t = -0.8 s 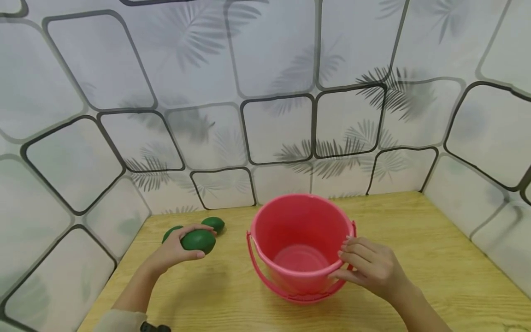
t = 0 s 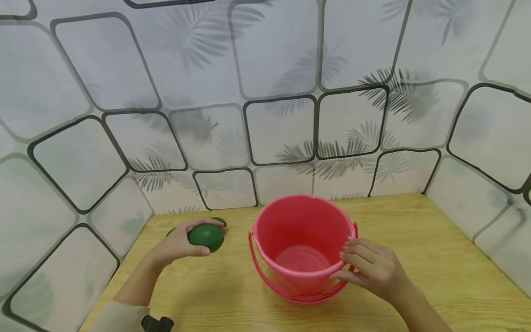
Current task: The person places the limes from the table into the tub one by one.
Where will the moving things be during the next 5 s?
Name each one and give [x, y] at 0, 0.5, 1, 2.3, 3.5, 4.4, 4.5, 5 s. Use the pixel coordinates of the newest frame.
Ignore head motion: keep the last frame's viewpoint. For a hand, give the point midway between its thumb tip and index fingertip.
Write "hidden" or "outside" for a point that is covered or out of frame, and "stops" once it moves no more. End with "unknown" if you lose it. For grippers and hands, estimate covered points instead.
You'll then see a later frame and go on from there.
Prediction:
green lime: [206, 238] [216, 228] [234, 222] [266, 222] [297, 225] [289, 254] stops
left hand: [218, 237] [228, 229] [244, 223] [278, 222] [307, 227] [307, 220] stops

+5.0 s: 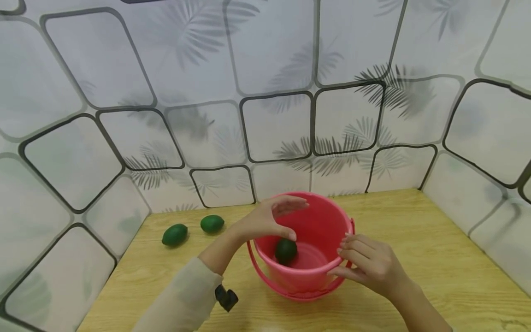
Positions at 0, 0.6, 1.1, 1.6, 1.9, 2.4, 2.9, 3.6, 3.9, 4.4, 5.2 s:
left hand: [303, 218] [296, 216] [285, 212] [271, 208] [265, 207] [252, 207] [241, 211] [226, 212] [218, 211] [211, 211] [203, 210]

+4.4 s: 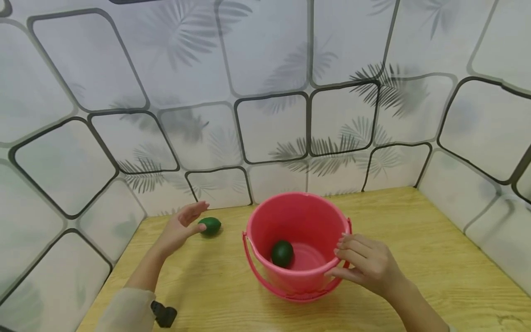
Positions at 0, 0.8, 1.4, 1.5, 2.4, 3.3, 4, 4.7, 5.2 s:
left hand: [207, 214] [199, 213] [189, 216] [188, 216] [174, 220] [174, 229] [179, 234] [182, 238] [184, 243]

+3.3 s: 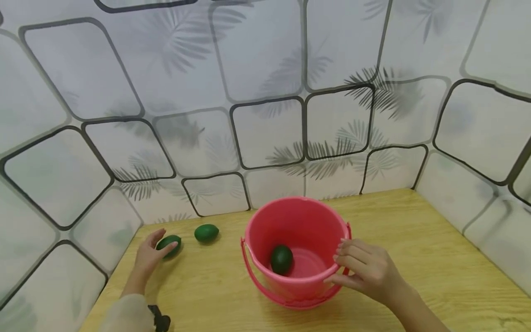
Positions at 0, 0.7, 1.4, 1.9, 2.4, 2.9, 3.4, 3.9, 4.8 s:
green lime: [169, 245] [171, 245] [173, 249] [174, 253] [173, 254] [171, 254] [173, 255] [172, 258] [178, 257]
left hand: [171, 236] [176, 241] [179, 245] [181, 250] [181, 250] [180, 250] [182, 250] [183, 252] [190, 250]

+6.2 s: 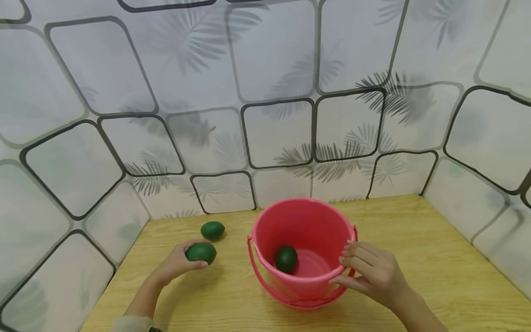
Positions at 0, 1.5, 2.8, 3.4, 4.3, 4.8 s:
green lime: [201, 254] [213, 256] [218, 254] [222, 254] [231, 245] [237, 241]
left hand: [209, 251] [222, 256] [228, 255] [233, 254] [241, 246] [248, 243]

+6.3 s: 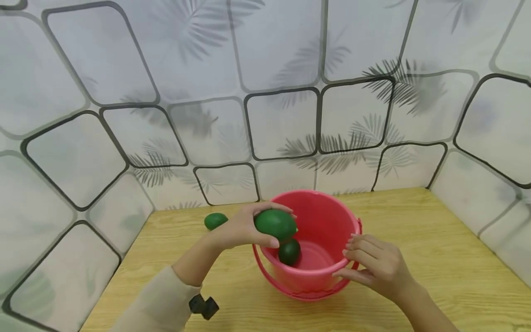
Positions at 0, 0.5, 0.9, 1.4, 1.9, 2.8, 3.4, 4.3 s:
green lime: [275, 226] [288, 218] [296, 219] [310, 225] [309, 221] [312, 258] stops
left hand: [287, 226] [298, 226] [308, 224] [318, 227] [316, 221] [311, 213] [307, 211] [290, 207]

